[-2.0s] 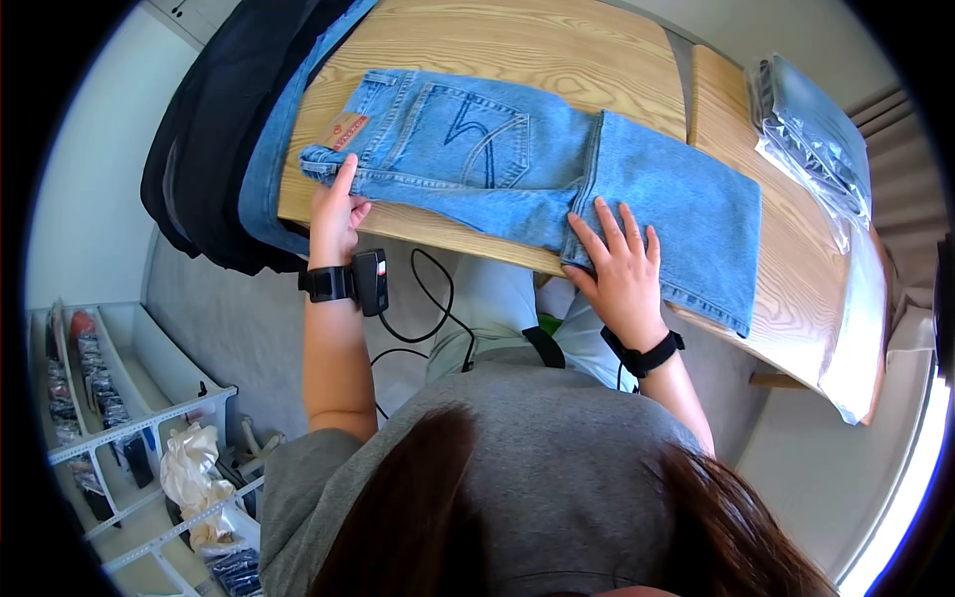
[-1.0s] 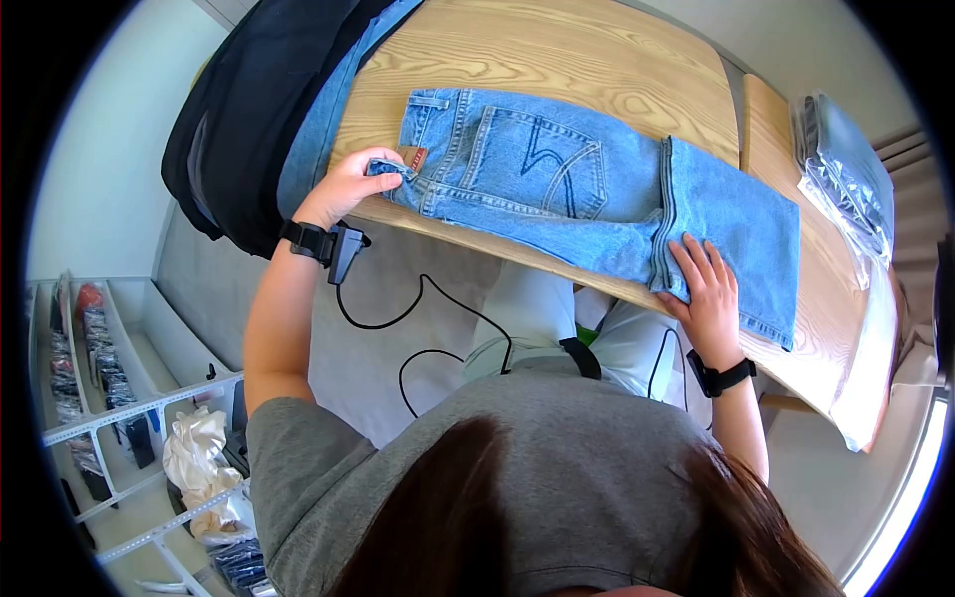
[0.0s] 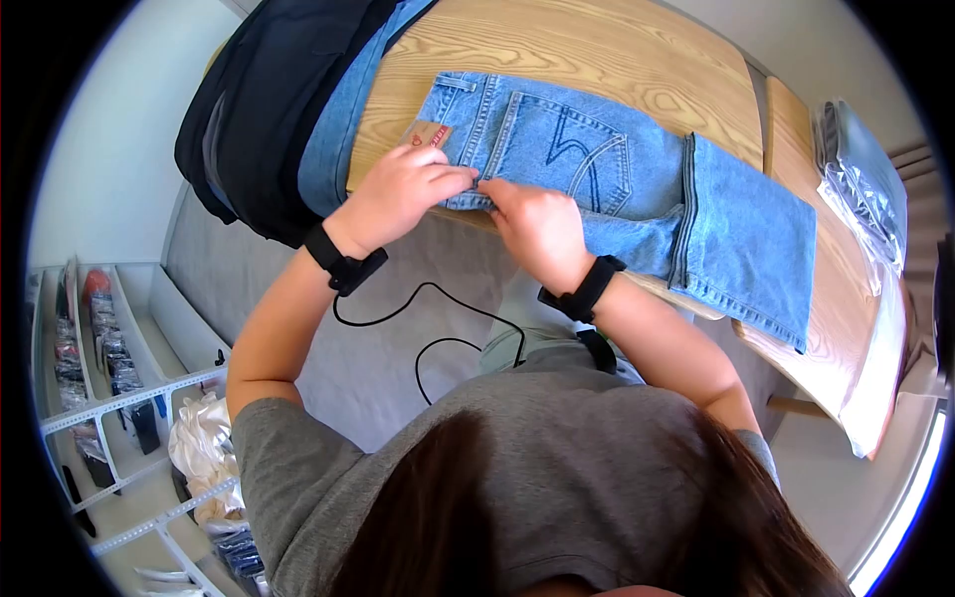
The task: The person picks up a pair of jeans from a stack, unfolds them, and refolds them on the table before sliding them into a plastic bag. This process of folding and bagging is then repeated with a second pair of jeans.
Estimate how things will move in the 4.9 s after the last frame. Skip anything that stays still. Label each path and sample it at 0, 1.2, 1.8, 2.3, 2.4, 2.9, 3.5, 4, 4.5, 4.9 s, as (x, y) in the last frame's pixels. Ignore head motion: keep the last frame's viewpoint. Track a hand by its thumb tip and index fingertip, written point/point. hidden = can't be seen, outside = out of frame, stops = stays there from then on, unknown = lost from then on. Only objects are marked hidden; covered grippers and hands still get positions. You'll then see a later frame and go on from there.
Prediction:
light blue jeans: (615, 187) (610, 181) (610, 178) (609, 183) (610, 181) (615, 193) (624, 186) (746, 234) (753, 260) (739, 251)
left hand: (436, 195)/(465, 176) (406, 181)/(403, 156) (417, 129)/(414, 124) (427, 136)/(422, 143) (415, 140)/(403, 137) (439, 163)/(457, 177) (470, 98)/(460, 94) (794, 289)/(803, 280) (710, 306)/(761, 256) (689, 292)/(736, 253)
right hand: (498, 203)/(495, 194) (510, 219)/(498, 182) (512, 179)/(518, 183) (498, 194)/(481, 154) (498, 204)/(479, 163) (656, 303)/(660, 227) (657, 305)/(680, 244) (832, 322)/(800, 305) (821, 308)/(821, 282) (804, 315)/(803, 302)

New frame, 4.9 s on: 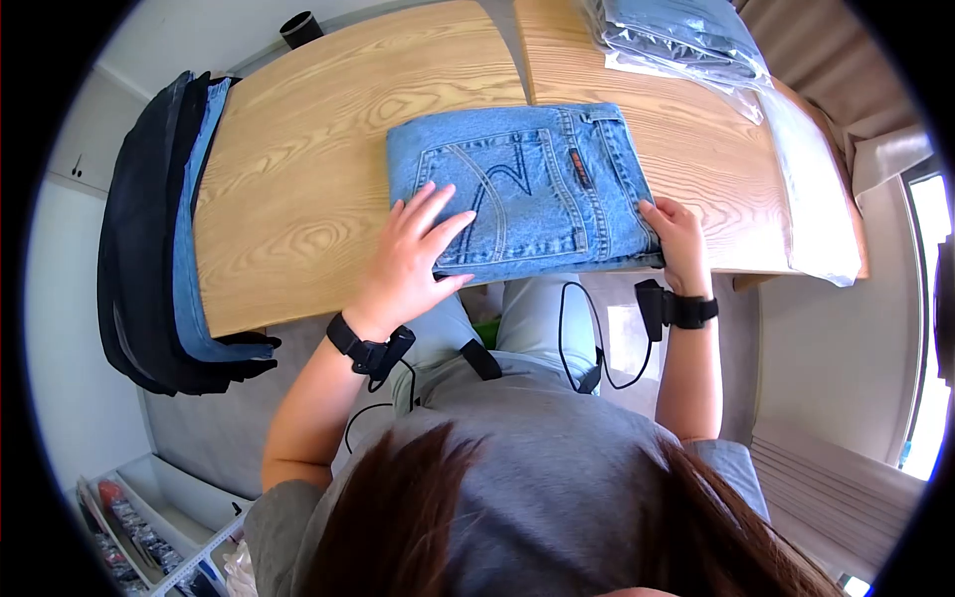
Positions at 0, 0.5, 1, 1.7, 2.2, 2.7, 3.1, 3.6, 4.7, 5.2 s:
light blue jeans: (519, 191) (528, 191) (539, 164) stops
clear plastic bag: hidden hidden hidden (828, 180) (828, 195) (825, 188) (849, 166) (641, 192) (529, 109) (301, 120)
left hand: (459, 275)/(470, 208) (454, 272)/(410, 203) (483, 277)/(480, 187) (479, 262)/(525, 202) (489, 262)/(525, 195) unknown
right hand: (642, 203)/(639, 189) (675, 181)/(665, 184) (649, 197)/(662, 165) (783, 192)/(795, 188) (805, 216)/(806, 215) (824, 213)/(819, 213) (886, 152)/(883, 143) (472, 317)/(475, 305) (746, 167)/(685, 170) (458, 32)/(455, 50)

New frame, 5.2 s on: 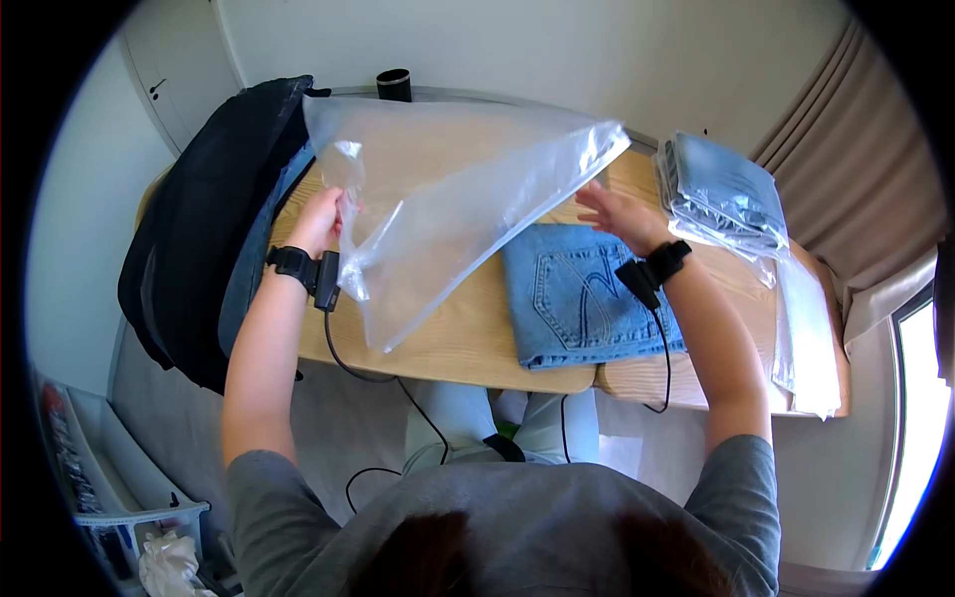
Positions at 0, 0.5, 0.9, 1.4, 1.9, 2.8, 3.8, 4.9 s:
light blue jeans: (588, 296) (596, 297) (596, 292) (685, 295) (691, 295) (535, 234) (480, 323) (547, 324)
clear plastic bag: (440, 194) (423, 206) (423, 206) (428, 204) (478, 275) (454, 254) stops
left hand: (338, 185)/(353, 194) (324, 197)/(322, 197) (452, 267)/(461, 241) (441, 276)/(432, 246) (421, 393)/(454, 388) (344, 353)/(390, 318) (416, 378)/(398, 348) (434, 376)/(433, 337)
right hand: (595, 185)/(580, 193) (676, 290)/(685, 293) (671, 298)/(662, 297) (728, 342)/(719, 340) (733, 340)/(722, 340) (691, 215)/(672, 199) (570, 300)/(563, 300) (641, 325)/(638, 301)

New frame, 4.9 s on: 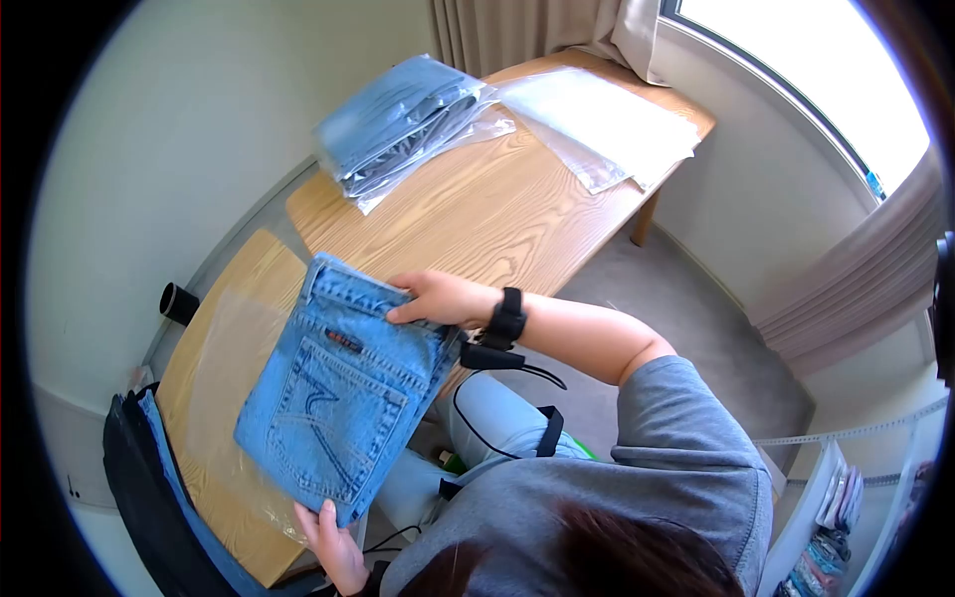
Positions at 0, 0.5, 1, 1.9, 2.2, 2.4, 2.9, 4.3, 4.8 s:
light blue jeans: (346, 388) (410, 328) (415, 300) (174, 415) (155, 593) outside outside (191, 579) (267, 449)
clear plastic bag: (582, 127) (585, 129) (580, 115) (373, 158) (287, 304) (294, 349) (296, 355) (299, 404) (299, 404)
left hand: (326, 502)/(305, 477) (358, 413)/(349, 395) (395, 355)/(384, 349) (212, 542)/(182, 527) unknown
right hand: (388, 315)/(378, 297) (559, 189)/(564, 179) (593, 122)/(589, 127) (300, 95)/(285, 104) (263, 395)/(270, 389) (315, 469)/(326, 461) (281, 372)/(285, 370) (362, 297)/(367, 293) (324, 301)/(319, 343)

